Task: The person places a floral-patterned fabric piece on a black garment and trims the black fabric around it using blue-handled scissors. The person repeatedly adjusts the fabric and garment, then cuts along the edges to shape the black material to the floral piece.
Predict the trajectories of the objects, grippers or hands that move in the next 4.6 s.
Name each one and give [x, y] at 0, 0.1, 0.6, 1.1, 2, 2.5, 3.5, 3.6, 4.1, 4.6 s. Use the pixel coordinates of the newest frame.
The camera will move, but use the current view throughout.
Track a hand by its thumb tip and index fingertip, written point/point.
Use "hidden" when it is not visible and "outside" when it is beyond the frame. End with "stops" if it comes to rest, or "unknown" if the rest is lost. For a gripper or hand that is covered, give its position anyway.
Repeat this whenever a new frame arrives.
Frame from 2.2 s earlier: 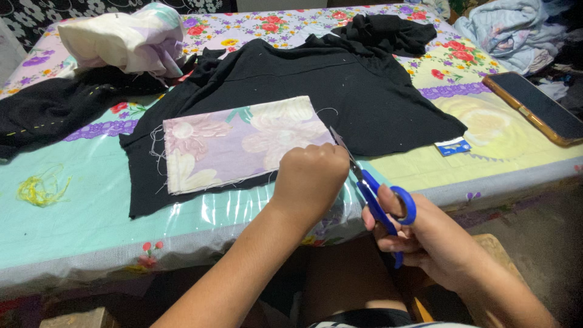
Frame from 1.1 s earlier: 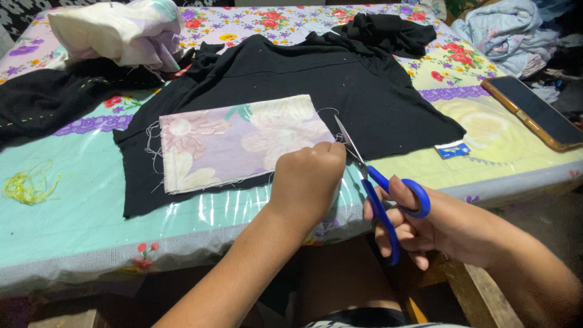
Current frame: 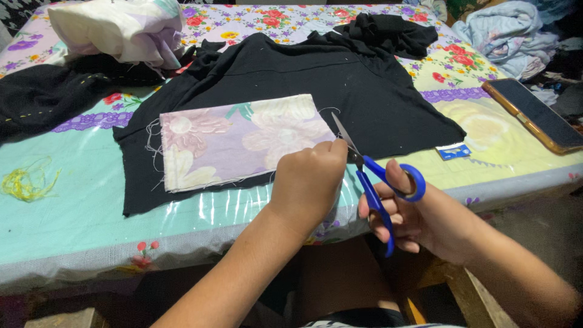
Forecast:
blue-handled scissors: [364, 167] [364, 163] [358, 161] [356, 156] [351, 148] [346, 140] [341, 131] [340, 129] [337, 125] [339, 124]
left hand: [333, 157]/[336, 156] [331, 158]/[335, 155] [333, 158]/[336, 153] [331, 160]/[336, 154] [336, 156]/[334, 152] [339, 159]/[332, 152] [338, 154]/[331, 155] [333, 149]/[330, 155] [331, 145]/[329, 153] [335, 143]/[329, 150]
right hand: [392, 159]/[366, 216] [388, 154]/[366, 212] [378, 152]/[364, 207] [380, 146]/[358, 204] [369, 140]/[357, 189] [365, 123]/[346, 181] [356, 114]/[346, 165] [356, 109]/[345, 161] [351, 108]/[343, 157] [340, 113]/[355, 150]

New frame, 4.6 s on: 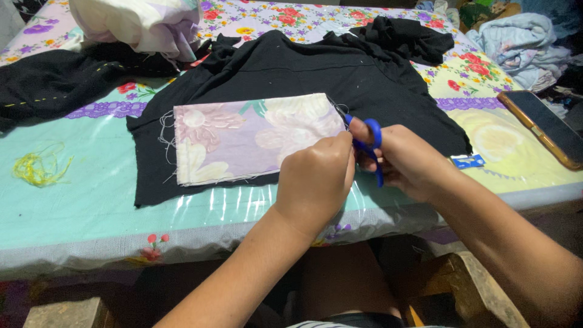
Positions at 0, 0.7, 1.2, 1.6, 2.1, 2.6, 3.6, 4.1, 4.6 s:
blue-handled scissors: [353, 128] [350, 121] [349, 124] [345, 110] [340, 105] [416, 141] [462, 98] [481, 120] [481, 120]
rectangular floral fabric piece: [257, 138] [255, 138] [256, 138] [255, 138] [255, 137] [259, 139] [265, 153] [265, 153] [263, 149]
large black garment: [307, 79] [305, 78] [305, 79] [304, 79] [300, 78] [312, 84] [341, 103] [356, 101] [319, 94]
left hand: [351, 147]/[344, 154] [348, 149]/[343, 153] [351, 149]/[345, 153] [351, 149]/[345, 149] [351, 149]/[346, 150] [349, 153]/[341, 156] [160, 189]/[121, 163] [189, 167]/[131, 143] [201, 171]/[184, 158]
right hand: [355, 117]/[368, 155] [359, 105]/[357, 146] [353, 104]/[363, 146] [359, 88]/[348, 135] [356, 81]/[348, 130] [448, 109]/[416, 171] [454, 127]/[463, 119] [477, 116]/[502, 93] [295, 68]/[296, 53]

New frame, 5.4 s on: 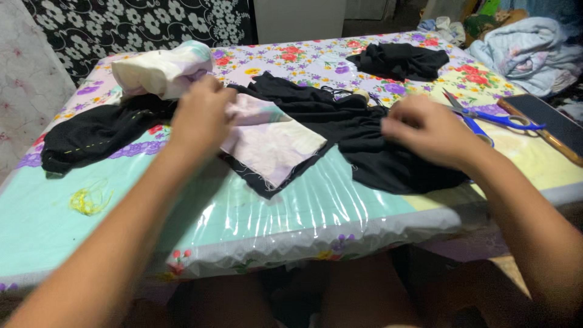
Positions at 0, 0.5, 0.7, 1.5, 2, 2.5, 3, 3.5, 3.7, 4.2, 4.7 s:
blue-handled scissors: [470, 117] [470, 117] [470, 117] [470, 117] [470, 117] [470, 117] [470, 117] [473, 118] [473, 120] [508, 114] [386, 232]
rectangular floral fabric piece: [267, 141] [249, 153] [249, 167] [261, 157] [263, 160] [251, 149] [251, 148] [252, 147] [250, 148] [249, 149] [252, 156]
large black garment: [351, 126] [347, 149] [351, 157] [349, 154] [346, 158] [356, 162] [370, 156] [370, 156] [370, 156] [370, 156] [366, 154]
left hand: [235, 116]/[233, 103] [256, 207]/[250, 202] [233, 159]/[231, 157] [226, 105]/[220, 100] [246, 123]/[248, 106] [292, 182]/[271, 134] [290, 190]/[269, 147] [287, 187]/[267, 151] [292, 196]/[265, 151] [301, 203]/[295, 174] [307, 183]/[302, 187]
right hand: [385, 134]/[393, 124] [387, 199]/[377, 201] [324, 86]/[319, 92] [284, 77]/[290, 69] [274, 102]/[266, 98] [375, 136]/[377, 128] [473, 142]/[480, 139] [477, 140]/[505, 120] [481, 140]/[498, 124] [501, 127]/[502, 134] [416, 225]/[385, 271]

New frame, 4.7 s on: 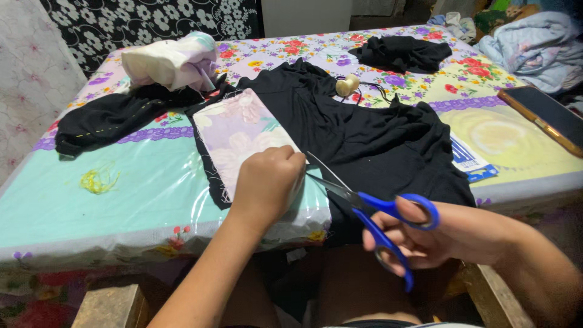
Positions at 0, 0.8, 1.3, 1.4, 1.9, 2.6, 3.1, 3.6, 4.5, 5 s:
blue-handled scissors: [362, 204] [336, 180] [326, 174] [325, 173] [321, 164] [322, 159] [315, 163] [311, 157] [309, 154] [304, 151]
large black garment: [355, 142] [352, 138] [346, 137] [346, 137] [342, 134] [343, 132] [341, 131] stops
left hand: [298, 169]/[293, 172] [301, 168]/[302, 170] [298, 171]/[302, 173] [299, 171]/[302, 172] [298, 169]/[300, 171] [292, 165]/[295, 168] [291, 155]/[293, 163] [286, 160]/[291, 162] [287, 158]/[289, 151] [286, 158]/[285, 140]
right hand: [394, 202]/[368, 250] [359, 175]/[352, 220] [346, 170]/[343, 213] [344, 172]/[343, 214] [348, 161]/[344, 205] [347, 152]/[346, 198] [337, 156]/[340, 198] [332, 152]/[332, 195] [330, 145]/[334, 190] [329, 139]/[327, 190]

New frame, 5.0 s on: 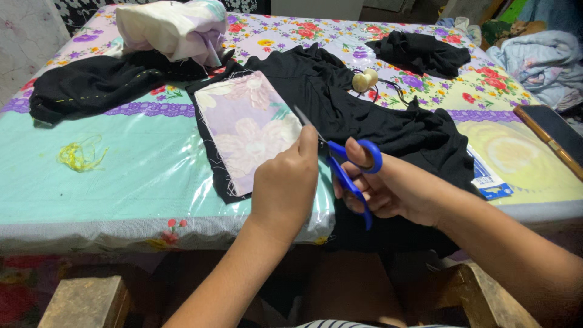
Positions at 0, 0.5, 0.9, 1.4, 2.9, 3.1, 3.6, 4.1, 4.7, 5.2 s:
blue-handled scissors: [332, 153] [348, 159] [347, 159] [338, 158] [330, 146] [328, 145] [327, 148] [320, 140] [319, 135] [321, 141]
large black garment: [362, 128] [363, 128] [363, 127] [361, 124] [360, 121] [361, 122] [360, 122] [358, 115] [358, 111] [358, 118]
left hand: [303, 155]/[305, 135] [301, 158]/[297, 131] [305, 159]/[307, 155] [301, 155]/[304, 155] [306, 156]/[300, 144] [299, 150]/[298, 142] [294, 144]/[291, 136] [294, 147]/[292, 140] [295, 146]/[293, 140] [297, 150]/[288, 127]
right hand: [357, 141]/[343, 196] [383, 137]/[354, 205] [375, 145]/[359, 202] [349, 159]/[350, 199] [350, 134]/[334, 188] [350, 128]/[331, 186] [346, 136]/[340, 185] [339, 123]/[332, 180] [339, 116]/[330, 175] [332, 131]/[333, 179]

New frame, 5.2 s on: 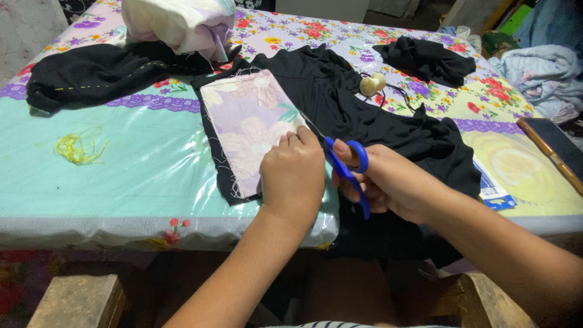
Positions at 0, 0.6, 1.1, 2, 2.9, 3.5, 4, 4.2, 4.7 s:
blue-handled scissors: [331, 147] [328, 143] [323, 138] [327, 136] [328, 137] [326, 137] [324, 133] [325, 133] [330, 142]
right hand: [344, 137]/[340, 186] [345, 128]/[337, 180] [338, 125]/[334, 175] [344, 116]/[334, 173] [338, 117]/[335, 171] [326, 130]/[339, 173] [337, 109]/[335, 176] [339, 111]/[335, 179] [337, 127]/[339, 177]

